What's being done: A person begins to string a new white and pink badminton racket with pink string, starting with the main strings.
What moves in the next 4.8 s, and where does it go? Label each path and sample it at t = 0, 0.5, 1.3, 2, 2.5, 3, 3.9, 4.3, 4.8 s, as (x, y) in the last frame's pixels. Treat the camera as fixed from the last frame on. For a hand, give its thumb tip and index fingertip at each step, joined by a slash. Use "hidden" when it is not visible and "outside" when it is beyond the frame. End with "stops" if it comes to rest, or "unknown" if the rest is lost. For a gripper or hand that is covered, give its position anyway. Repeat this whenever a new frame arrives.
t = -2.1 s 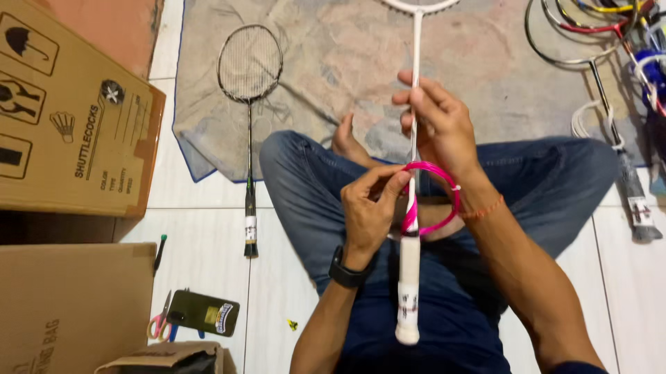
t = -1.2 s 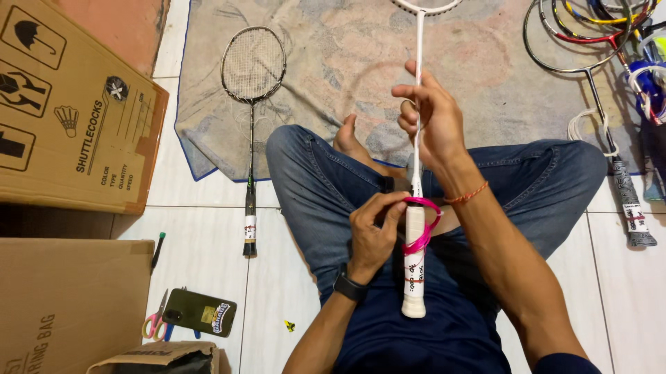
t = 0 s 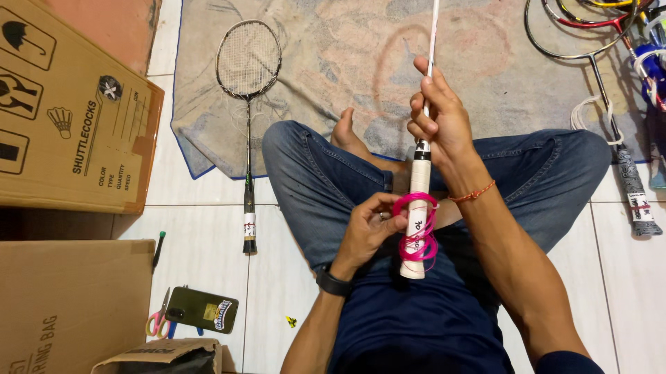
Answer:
white and pink badminton racket: (431, 60) (443, 59) (454, 49) (398, 97) (391, 216) stops
coil of pink string: (416, 224) (413, 222) (417, 242) (408, 202) (413, 158) (399, 147) (400, 169) (403, 155) (404, 151)
left hand: (406, 221)/(404, 204) (400, 218)/(408, 210) (397, 237)/(411, 234) (397, 213)/(408, 227) (389, 136)/(388, 149) (373, 135)/(381, 137) (390, 135)/(395, 155) (349, 139)/(355, 157) (350, 132)/(365, 156)
right hand: (424, 79)/(416, 59) (430, 75)/(430, 52) (448, 61)/(443, 40) (411, 110)/(398, 108) (410, 206)/(396, 204) (408, 127)/(407, 110) (395, 151)/(392, 139) (443, 135)/(448, 127) (447, 130)/(451, 121)

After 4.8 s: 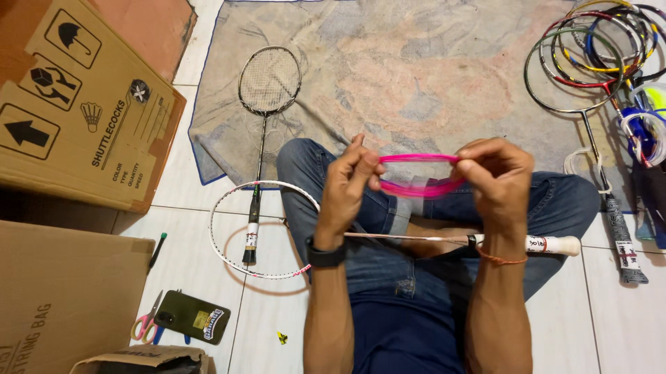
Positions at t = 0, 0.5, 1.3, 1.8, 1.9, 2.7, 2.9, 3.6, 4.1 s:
coil of pink string: (419, 175) (419, 181) (417, 187) (421, 199) (421, 180) (418, 204) (422, 189) (423, 205) (430, 188)
left hand: (375, 151)/(385, 175) (389, 159)/(397, 178) (403, 159)/(403, 174) (424, 182)/(420, 186) (398, 158)/(400, 171) (417, 168)/(415, 182) (389, 170)/(392, 184) (436, 194)/(429, 194) (398, 174)/(403, 186)
right hand: (458, 161)/(462, 153) (445, 160)/(447, 151) (431, 168)/(429, 158) (419, 174)/(418, 165) (450, 160)/(450, 150) (428, 174)/(427, 162) (456, 173)/(459, 163) (431, 184)/(433, 174) (475, 174)/(478, 163)

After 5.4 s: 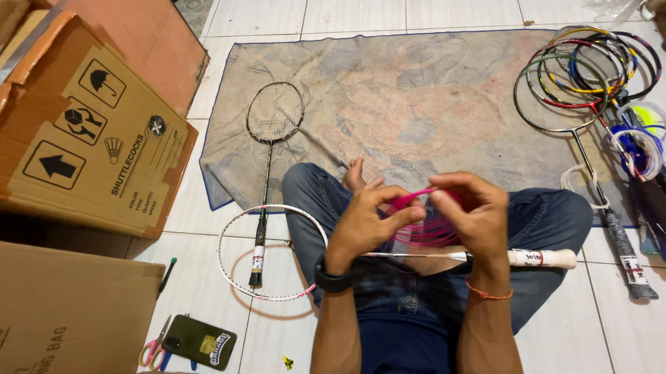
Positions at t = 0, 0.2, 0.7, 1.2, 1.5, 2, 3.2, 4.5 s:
coil of pink string: (421, 217) (424, 198) (424, 202) (415, 216) (421, 208) (415, 215) (416, 202) (424, 198)
left hand: (426, 217)/(421, 209) (392, 191)/(398, 200) (393, 186)/(397, 194) (405, 187)/(407, 193) (397, 185)/(400, 194) (404, 186)/(407, 196) (395, 193)/(394, 200) (386, 185)/(389, 193)
right hand: (431, 195)/(433, 181) (458, 188)/(466, 179) (458, 189)/(465, 183) (431, 193)/(436, 185) (445, 187)/(450, 180) (432, 194)/(436, 184) (450, 190)/(455, 182) (465, 183)/(471, 175)

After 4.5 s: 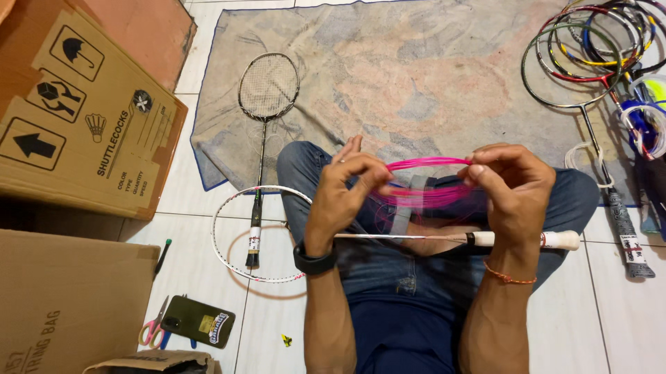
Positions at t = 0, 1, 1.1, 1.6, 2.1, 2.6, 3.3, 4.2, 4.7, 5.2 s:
coil of pink string: (427, 183) (415, 202) (425, 182) (421, 190) (416, 203) (353, 152) (363, 157) (331, 152) (310, 152) (314, 152)
left hand: (387, 169)/(390, 178) (407, 172)/(409, 181) (382, 170)/(387, 179) (396, 166)/(400, 178) (418, 172)/(419, 189) (300, 144)/(322, 147) (306, 146)/(329, 153) (277, 151)/(299, 152) (255, 158)/(279, 156) (261, 158)/(284, 155)
right hand: (471, 167)/(478, 157) (428, 180)/(436, 170) (470, 166)/(488, 154) (445, 171)/(454, 159) (417, 183)/(423, 167) (392, 211)/(381, 210) (388, 179)/(377, 153) (405, 168)/(413, 140) (441, 162)/(437, 153) (433, 149)/(419, 164)

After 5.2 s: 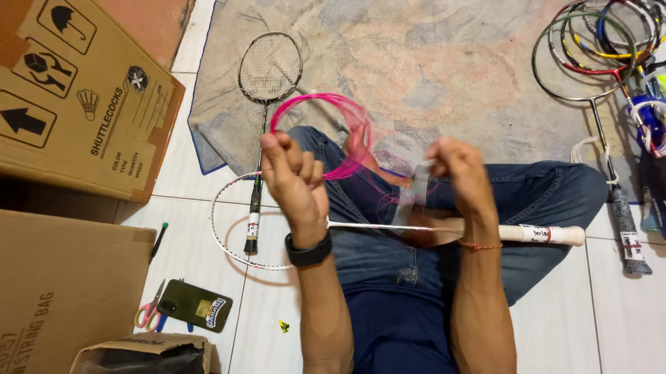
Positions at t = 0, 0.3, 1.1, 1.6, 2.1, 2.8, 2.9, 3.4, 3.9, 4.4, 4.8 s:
coil of pink string: (319, 136) (320, 135) (339, 139) (282, 139) (315, 124) (336, 137) (312, 135) (358, 141) (350, 138) (291, 134) (343, 139)
left hand: (265, 140)/(288, 138) (263, 139)/(288, 139) (279, 137)/(304, 138) (219, 153)/(246, 148) (248, 129)/(276, 126) (272, 135)/(301, 134) (253, 138)/(279, 135) (297, 130)/(322, 135) (290, 129)/(314, 133) (230, 141)/(254, 136) (279, 132)/(306, 133)
right hand: (442, 138)/(426, 153) (459, 150)/(462, 110) (430, 164)/(431, 106) (486, 166)/(482, 143) (460, 129)/(445, 133) (418, 157)/(405, 163) (469, 137)/(458, 146) (398, 163)/(387, 175) (416, 169)/(407, 114) (495, 149)/(484, 148) (406, 161)/(405, 109)

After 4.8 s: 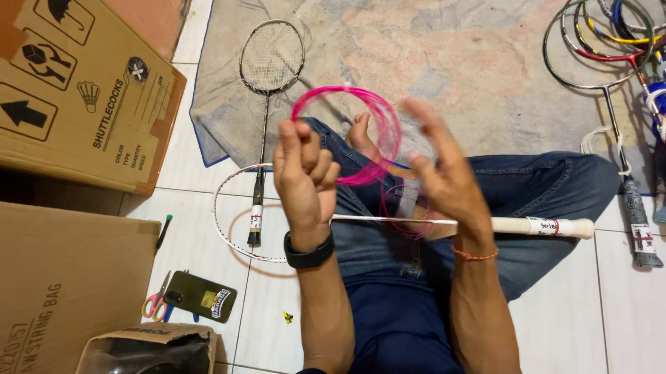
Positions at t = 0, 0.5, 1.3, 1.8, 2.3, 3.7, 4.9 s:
coil of pink string: (346, 135) (290, 133) (270, 110) (330, 122) (286, 124) (368, 138) (405, 158)
left hand: (280, 128)/(307, 129) (226, 143)/(252, 138) (200, 129)/(227, 118) (258, 121)/(288, 121) (223, 141)/(247, 131) (342, 124)/(359, 131) (383, 156)/(389, 165)
right hand: (412, 156)/(410, 103) (488, 151)/(479, 147) (486, 161)/(492, 134) (415, 148)/(395, 152) (493, 113)/(470, 108) (508, 123)/(507, 107) (435, 138)/(438, 128)

